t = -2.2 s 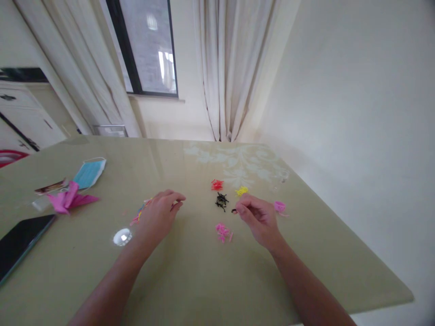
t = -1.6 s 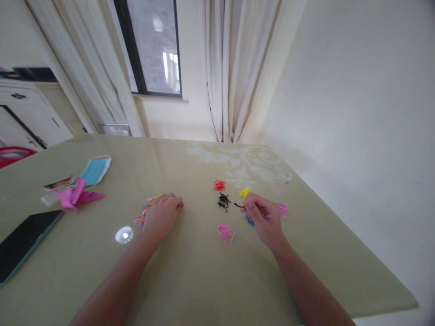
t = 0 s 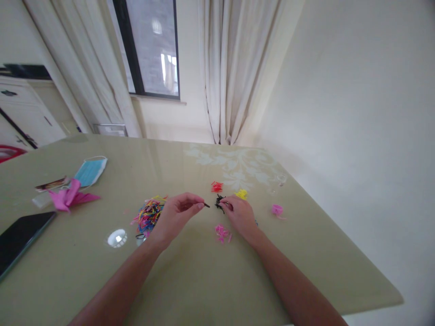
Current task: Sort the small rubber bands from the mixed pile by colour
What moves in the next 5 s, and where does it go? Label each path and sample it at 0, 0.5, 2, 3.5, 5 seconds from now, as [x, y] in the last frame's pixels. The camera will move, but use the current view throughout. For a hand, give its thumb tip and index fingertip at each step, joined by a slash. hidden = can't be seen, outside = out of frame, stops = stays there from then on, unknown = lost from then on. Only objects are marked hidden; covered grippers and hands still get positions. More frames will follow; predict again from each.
black rubber band: [207, 206] [210, 209] [219, 203] hidden hidden
left hand: [206, 204]/[204, 204] [206, 208]/[205, 206] [218, 201]/[217, 204] [174, 198]/[176, 200] [204, 204]/[205, 203]
right hand: [222, 203]/[219, 204] [222, 204]/[220, 204] [231, 196]/[230, 198] [225, 206]/[223, 209] [229, 208]/[227, 210]

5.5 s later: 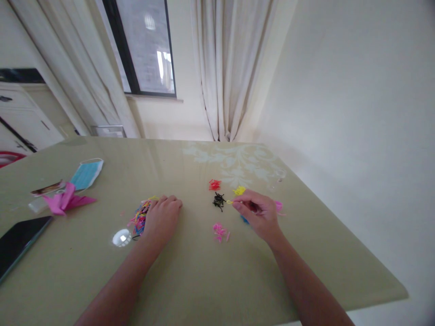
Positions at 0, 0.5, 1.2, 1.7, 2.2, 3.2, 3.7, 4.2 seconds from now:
yellow rubber band: [230, 202] [242, 189] hidden hidden hidden hidden hidden hidden
yellow rubber band: hidden hidden hidden [209, 208] [213, 210] [227, 203] [226, 204] [243, 188]
left hand: [177, 207]/[179, 213] [176, 203]/[178, 207] [193, 195]/[194, 192] [209, 206]/[209, 205] [210, 209]/[215, 210] [170, 206]/[175, 207] [172, 204]/[175, 207] [190, 197]/[189, 200]
right hand: [234, 203]/[232, 206] [245, 188]/[244, 191] [241, 188]/[240, 190] [215, 217]/[216, 207] [218, 213]/[215, 213] [231, 201]/[226, 210] [233, 199]/[228, 211] [248, 185]/[245, 191]

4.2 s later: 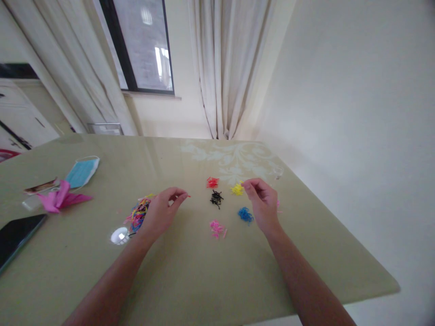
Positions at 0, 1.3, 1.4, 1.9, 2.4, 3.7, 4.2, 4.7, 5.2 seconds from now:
red rubber band: [189, 196] [208, 207] [209, 208] [210, 204] [217, 186] hidden hidden hidden hidden
blue rubber band: hidden hidden hidden hidden hidden hidden [193, 201] [208, 213] [219, 208]
left hand: [187, 194]/[187, 198] [206, 204]/[206, 204] [207, 206]/[207, 205] [205, 201]/[207, 200] [167, 202]/[167, 205] [169, 200]/[178, 198] [193, 198]/[194, 196] [208, 209]/[206, 204] [183, 204]/[183, 206]
right hand: [245, 183]/[242, 188] [211, 213]/[210, 207] [211, 213]/[211, 208] [215, 207]/[213, 207] [223, 187]/[222, 189] [219, 185]/[216, 184] [217, 198]/[216, 196] [211, 214]/[209, 213] [220, 204]/[222, 207]

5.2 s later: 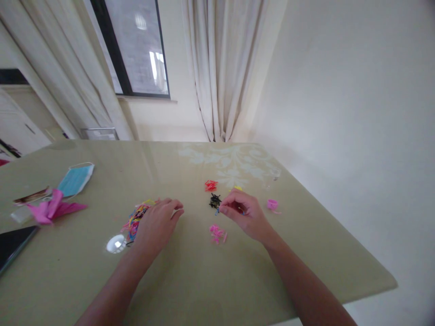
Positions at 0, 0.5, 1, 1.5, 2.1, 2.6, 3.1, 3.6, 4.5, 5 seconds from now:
blue rubber band: [218, 212] [234, 206] [241, 214] hidden hidden hidden hidden hidden hidden hidden
black rubber band: hidden hidden hidden [187, 197] [208, 211] [210, 209] [219, 203] hidden hidden hidden
pink rubber band: hidden hidden hidden [185, 202] [205, 215] [206, 215] [204, 212] [209, 211] [218, 226] hidden
left hand: [182, 209]/[182, 211] [167, 210]/[170, 216] [170, 201]/[172, 205] [187, 195]/[184, 197] [206, 208]/[207, 208] [209, 211]/[208, 213] [204, 205]/[204, 215] [207, 210]/[205, 209] [216, 222]/[217, 224] [214, 228]/[217, 226]
right hand: [220, 207]/[221, 211] [235, 205]/[237, 211] [244, 212]/[244, 214] [247, 215]/[245, 214] [208, 217]/[209, 211] [214, 212]/[213, 213] [221, 202]/[220, 204] [221, 201]/[219, 202] [223, 196]/[221, 201] [222, 196]/[220, 201]

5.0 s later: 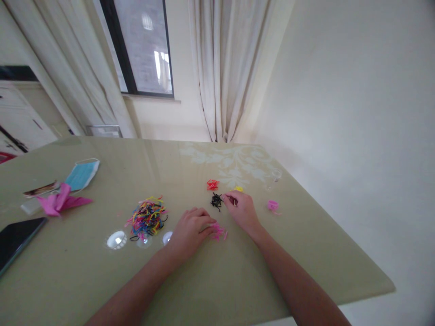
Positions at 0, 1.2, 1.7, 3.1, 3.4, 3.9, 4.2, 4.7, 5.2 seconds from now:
pink rubber band: hidden [196, 202] [210, 212] [216, 224] [215, 227] hidden hidden hidden hidden
left hand: [215, 226]/[217, 225] [197, 200]/[195, 201] [208, 210]/[209, 211] [160, 200]/[159, 204] [162, 200]/[163, 204] [169, 196]/[173, 195] [168, 200]/[169, 200] [165, 202]/[170, 203] [194, 200]/[197, 200]
right hand: [223, 196]/[221, 201] [225, 196]/[222, 201] [215, 212]/[211, 212] [217, 222]/[221, 225] [217, 229]/[217, 231] [215, 224]/[217, 225] [217, 220]/[216, 222] [216, 219]/[217, 224] [214, 212]/[216, 209]

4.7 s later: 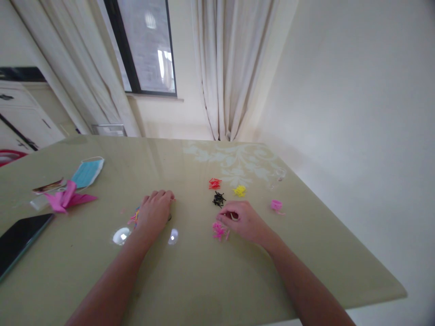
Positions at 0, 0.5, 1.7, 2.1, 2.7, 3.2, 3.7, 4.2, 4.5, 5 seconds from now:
red rubber band: hidden [201, 201] [215, 211] [215, 211] [218, 184] hidden hidden hidden hidden hidden
yellow rubber band: hidden hidden hidden hidden hidden hidden [189, 188] [222, 200] [236, 189] hidden
left hand: [168, 200]/[172, 201] [196, 199]/[199, 199] [211, 209]/[214, 213] [209, 208]/[212, 212] [176, 194]/[175, 190] [172, 195]/[172, 198] [188, 189]/[187, 191] [222, 200]/[220, 196] [234, 187]/[234, 187] [210, 192]/[214, 190]
right hand: [218, 218]/[219, 223] [216, 211]/[218, 208] [220, 212]/[217, 211] [221, 211]/[218, 213] [222, 184]/[222, 187] [222, 181]/[222, 184] [242, 186]/[240, 189] [242, 182]/[243, 192] [251, 178]/[253, 192] [247, 180]/[251, 194]

